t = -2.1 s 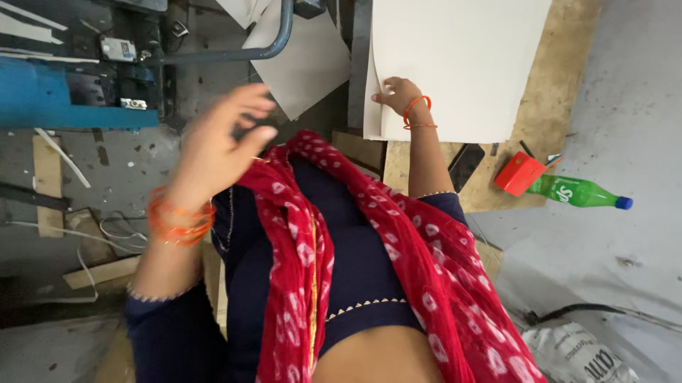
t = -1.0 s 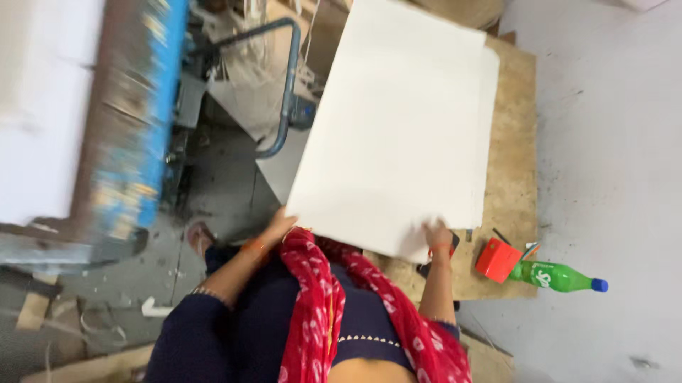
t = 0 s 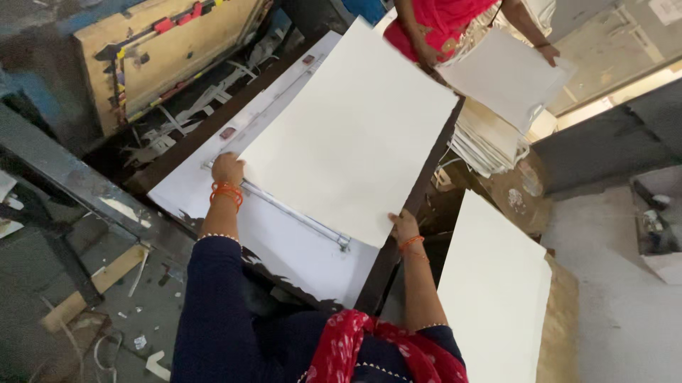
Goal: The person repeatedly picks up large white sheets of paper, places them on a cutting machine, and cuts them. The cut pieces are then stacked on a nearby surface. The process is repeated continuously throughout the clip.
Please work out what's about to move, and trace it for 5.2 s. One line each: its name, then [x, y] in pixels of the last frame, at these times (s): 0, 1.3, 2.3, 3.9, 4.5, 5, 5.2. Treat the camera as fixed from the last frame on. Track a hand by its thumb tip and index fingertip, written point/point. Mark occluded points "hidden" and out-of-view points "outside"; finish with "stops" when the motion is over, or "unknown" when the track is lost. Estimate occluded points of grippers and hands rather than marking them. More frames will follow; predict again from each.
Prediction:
large white paper sheet: [350, 133] hidden hidden [486, 94] hidden hidden hidden
large white paper sheet: [492, 303] [484, 325] [493, 329] [321, 140] hidden hidden hidden
large white paper sheet: hidden hidden hidden [486, 293] [486, 293] [486, 312] [482, 320]
left hand: [247, 154]/[239, 151] [329, 262]/[329, 240] [421, 343]/[420, 342] [216, 156]/[206, 159] unknown
right hand: [389, 210]/[389, 206] [416, 332]/[425, 328] [413, 328]/[418, 326] [368, 234]/[368, 225] [406, 314]/[432, 318] [421, 321]/[421, 324] [415, 321]/[418, 325]

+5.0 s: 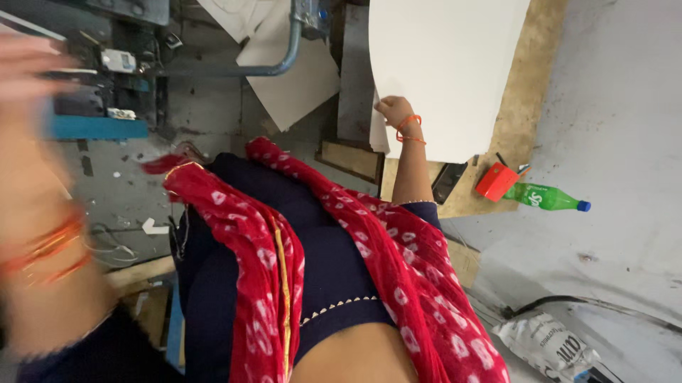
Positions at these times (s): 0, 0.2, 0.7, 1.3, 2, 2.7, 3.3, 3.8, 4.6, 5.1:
large white paper sheet: [445, 59] [440, 72] [441, 71] [447, 34] outside outside stops
large white paper sheet: hidden hidden hidden hidden [479, 26] [479, 26] [471, 61] [469, 75] [434, 33] outside
right hand: [369, 100]/[372, 102] [361, 104]/[368, 106] [365, 98]/[368, 99] [426, 141]/[427, 130] outside [390, 61]/[403, 60] [380, 107]/[397, 95] [376, 110]/[393, 95] [429, 138]/[432, 132] [411, 26]/outside

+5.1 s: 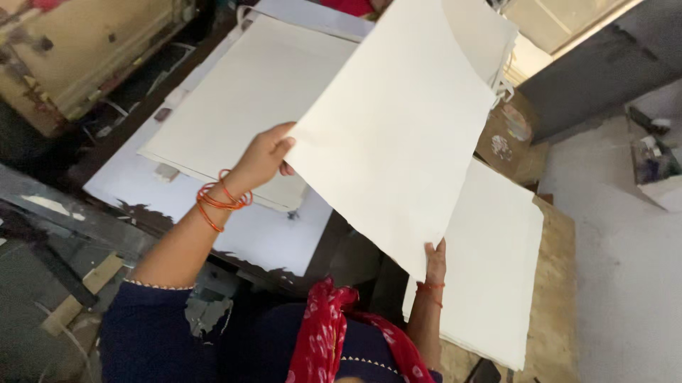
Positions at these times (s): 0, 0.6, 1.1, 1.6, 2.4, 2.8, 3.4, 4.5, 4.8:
large white paper sheet: [400, 122] [280, 119] [219, 138] [219, 138] [219, 138] [219, 138] [219, 138] hidden hidden
large white paper sheet: [485, 266] [485, 266] [485, 266] [472, 272] [469, 278] [446, 242] [404, 148] [237, 141] [237, 141]
large white paper sheet: hidden hidden hidden hidden hidden hidden [487, 260] [487, 260] [476, 271]
left hand: [293, 139]/[306, 127] [170, 145]/[156, 151] unknown
right hand: [427, 240]/[434, 224] [346, 205]/[346, 198] [412, 258]/[431, 263] [402, 289]/[413, 285] [397, 288]/[408, 284] [457, 343]/[466, 346] [436, 256]/[440, 244] [413, 269]/[432, 271] [400, 287]/[422, 285]

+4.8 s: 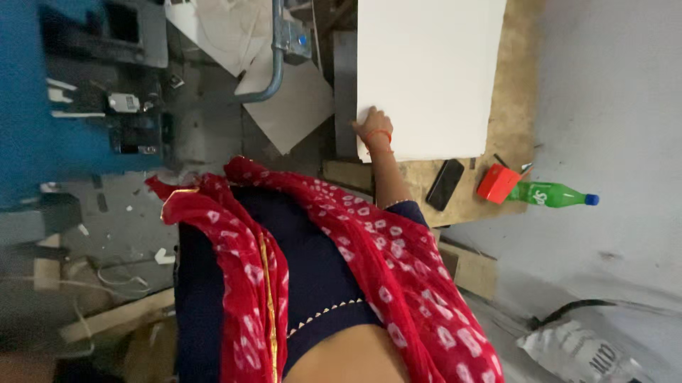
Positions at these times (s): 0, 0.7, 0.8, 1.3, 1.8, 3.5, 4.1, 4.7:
large white paper sheet: [428, 64] [422, 81] [422, 83] [422, 73] [383, 45] hidden hidden hidden
large white paper sheet: hidden hidden hidden hidden hidden [430, 50] [424, 92] [420, 54]
right hand: [345, 120]/[369, 108] [345, 127]/[362, 106] [344, 128]/[362, 108] [355, 119]/[369, 105] [392, 159]/[394, 148] [346, 117]/[370, 109] [350, 125]/[360, 120] [390, 121]/[400, 111]

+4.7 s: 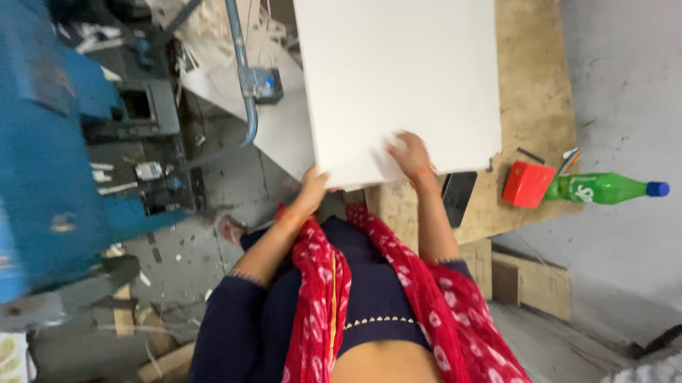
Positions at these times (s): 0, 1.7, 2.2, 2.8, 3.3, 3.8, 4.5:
large white paper sheet: [396, 66] [38, 43] hidden hidden hidden hidden outside
large white paper sheet: hidden [383, 46] [383, 46] [397, 85] [398, 95] [402, 94] [371, 72]
left hand: [330, 164]/[337, 154] outside unknown
right hand: [382, 141]/[394, 127] [220, 111]/[218, 103] [333, 130]/[363, 118] [333, 150]/[355, 133] [330, 151]/[345, 137] [328, 152]/[344, 139] [435, 153]/[452, 146]

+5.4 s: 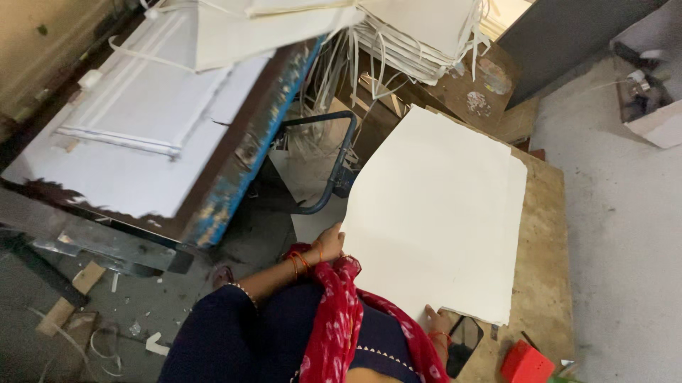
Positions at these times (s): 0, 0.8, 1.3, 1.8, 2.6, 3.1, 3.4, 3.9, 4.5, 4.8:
large white paper sheet: [426, 213] [432, 219] [432, 190] [394, 52] [289, 124] [283, 117] [255, 93] [225, 76] [237, 58] [221, 66]
left hand: [346, 230]/[342, 222] [340, 224]/[344, 217] [373, 203]/[385, 192] outside outside outside [124, 136]/[108, 126] [126, 144]/[130, 136] [147, 137]/[144, 127] [118, 121]/[113, 120]
right hand: [424, 299]/[430, 311] [427, 294]/[431, 301] [425, 262]/[424, 253] [409, 188]/[412, 178] [361, 202]/[361, 195] [356, 194]/[355, 187] [345, 177]/[344, 172] [315, 137]/[314, 124] [327, 112]/[325, 96] [301, 147]/[303, 135]

